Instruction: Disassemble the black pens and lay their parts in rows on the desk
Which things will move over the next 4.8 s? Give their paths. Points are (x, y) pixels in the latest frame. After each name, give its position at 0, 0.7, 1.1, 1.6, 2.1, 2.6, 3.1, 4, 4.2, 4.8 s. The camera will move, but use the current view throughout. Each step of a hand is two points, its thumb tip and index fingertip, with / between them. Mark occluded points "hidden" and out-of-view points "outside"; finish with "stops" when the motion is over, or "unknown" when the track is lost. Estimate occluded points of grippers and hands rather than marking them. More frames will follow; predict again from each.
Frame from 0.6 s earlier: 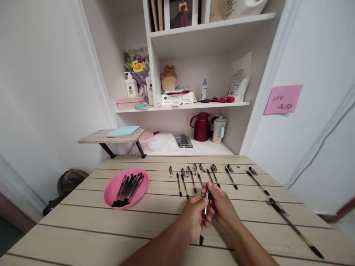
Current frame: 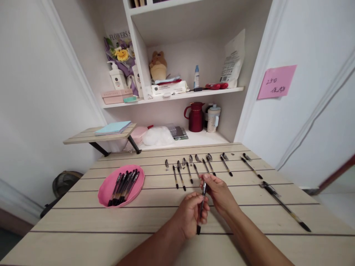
black pen: (201, 210) (202, 211) (203, 215) (217, 220) (234, 230) (233, 234) (232, 231) (230, 229) stops
black pen cap: (204, 189) (212, 179) (225, 171) (249, 185) (251, 187) (254, 190) stops
small silver pen tip: hidden hidden (210, 191) (223, 194) (236, 200) (236, 205) (235, 202) (234, 199) (233, 197) (232, 196)
left hand: (204, 197)/(206, 200) (205, 198)/(209, 202) (207, 200)/(210, 204) (220, 204)/(222, 207) (234, 211)/(238, 215) (233, 211)/(237, 215) (233, 210)/(235, 215) (231, 208)/(234, 214) (231, 208)/(233, 213) (229, 206)/(233, 212)
right hand: (205, 176)/(200, 177) (216, 170)/(210, 169) (224, 172)/(220, 171) (248, 188)/(252, 190) (249, 188)/(255, 191) (232, 197)/(235, 206) (233, 196)/(236, 205) (233, 193)/(233, 202) (233, 192)/(232, 202) (233, 191)/(229, 200)

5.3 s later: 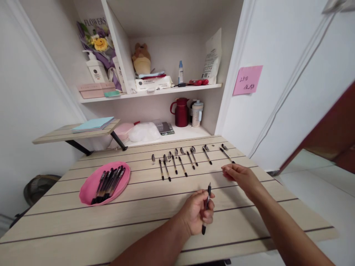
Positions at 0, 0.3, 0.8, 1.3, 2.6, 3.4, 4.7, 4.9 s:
black pen: (207, 209) (208, 210) (208, 210) (211, 203) (235, 192) (236, 195) stops
small silver pen tip: (223, 168) (224, 171) (221, 174) (217, 177) stops
left hand: (209, 194)/(212, 197) (210, 195)/(213, 199) (211, 196)/(214, 199) (206, 191)/(210, 191) (206, 191)/(211, 193) (113, 169)/(111, 167) (180, 191)/(178, 190) (183, 186)/(183, 190)
right hand: (225, 168)/(224, 171) (228, 172)/(230, 175) (225, 178)/(226, 181) (210, 208)/(210, 211) (237, 198)/(235, 196) (212, 214)/(208, 211) (181, 174)/(182, 182) (183, 174)/(184, 181)

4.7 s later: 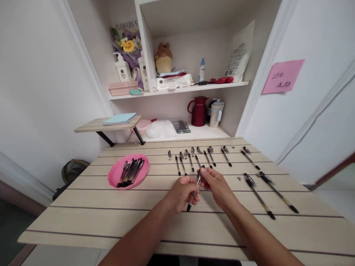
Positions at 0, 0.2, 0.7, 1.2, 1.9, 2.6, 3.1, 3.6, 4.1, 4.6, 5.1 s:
black pen: (193, 194) (196, 194) (198, 196) (199, 197) (202, 200) (206, 202) (214, 207) stops
black pen cap: (200, 174) (203, 175) (206, 173) (213, 167) (228, 173) (231, 179) stops
small silver pen tip: hidden hidden hidden (208, 176) (210, 181) (215, 182) (221, 186) (219, 184) (220, 186) (232, 169) (229, 173)
left hand: (200, 185)/(197, 185) (202, 181)/(201, 186) (203, 183)/(203, 188) (203, 185)/(205, 189) (206, 189)/(208, 192) (211, 190)/(212, 193) (219, 189)/(219, 194) (217, 190)/(217, 195) (219, 191)/(219, 196) stops
right hand: (202, 169)/(201, 177) (202, 170)/(203, 178) (205, 170)/(202, 174) (211, 168)/(207, 168) (234, 178)/(233, 178) (226, 180)/(223, 188) (221, 182)/(220, 185) (220, 181)/(217, 184) (220, 182)/(219, 188) (231, 170)/(231, 173) (224, 177)/(227, 181)

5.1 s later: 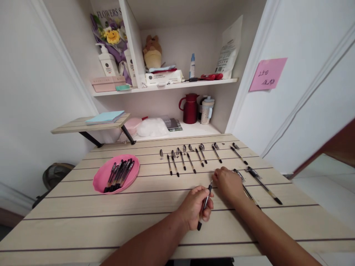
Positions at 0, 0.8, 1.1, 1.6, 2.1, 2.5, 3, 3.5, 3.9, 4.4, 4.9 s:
black pen: (205, 206) (209, 196) (235, 190) (236, 193) (237, 194) (236, 194) stops
black pen: hidden hidden hidden hidden hidden hidden hidden hidden hidden (143, 169) (191, 203)
black pen cap: hidden hidden hidden hidden hidden hidden hidden hidden hidden (147, 154) (197, 180)
left hand: (208, 191)/(211, 196) (203, 185)/(206, 185) (206, 189)/(209, 188) (208, 191)/(210, 190) (208, 192)/(210, 191) (208, 193)/(210, 191) (208, 193)/(210, 191) (204, 191)/(205, 188) (128, 170)/(125, 175) (147, 165)/(147, 169) (198, 192)/(195, 194)
right hand: (214, 174)/(217, 178) (214, 211)/(211, 209) (238, 199)/(236, 199) (238, 199)/(239, 204) (241, 202)/(240, 201) (240, 202)/(239, 200) (240, 202)/(240, 200) (220, 202)/(218, 197) (203, 213)/(201, 209) (203, 209)/(200, 209) unknown

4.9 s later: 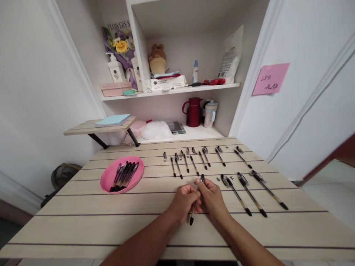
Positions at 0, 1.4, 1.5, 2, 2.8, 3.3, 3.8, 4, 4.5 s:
black pen: (195, 204) (197, 206) (198, 206) (199, 206) (199, 212) (197, 208) stops
black pen cap: (201, 181) (212, 177) stops

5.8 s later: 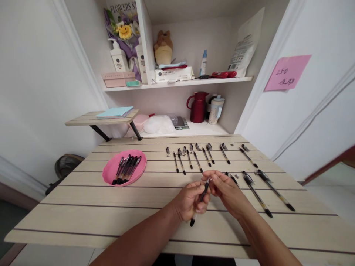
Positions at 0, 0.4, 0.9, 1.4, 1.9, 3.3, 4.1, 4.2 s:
black pen: (200, 204) (199, 207) (200, 206) (199, 203) (201, 194) (223, 193) stops
small silver pen tip: (209, 180) (211, 184) (219, 170) (212, 173) (213, 176) stops
left hand: (205, 187)/(209, 193) (206, 189)/(210, 197) (206, 189)/(209, 195) (204, 187)/(207, 192) (198, 179)/(199, 180) (212, 180)/(215, 181) (131, 167)/(127, 172) (132, 170)/(128, 174)
right hand: (210, 178)/(206, 180) (213, 180)/(207, 181) (220, 169)/(221, 172) (215, 174)/(217, 180) (206, 210)/(206, 213) (226, 199)/(229, 204) (203, 214)/(204, 218) (202, 214)/(204, 217)

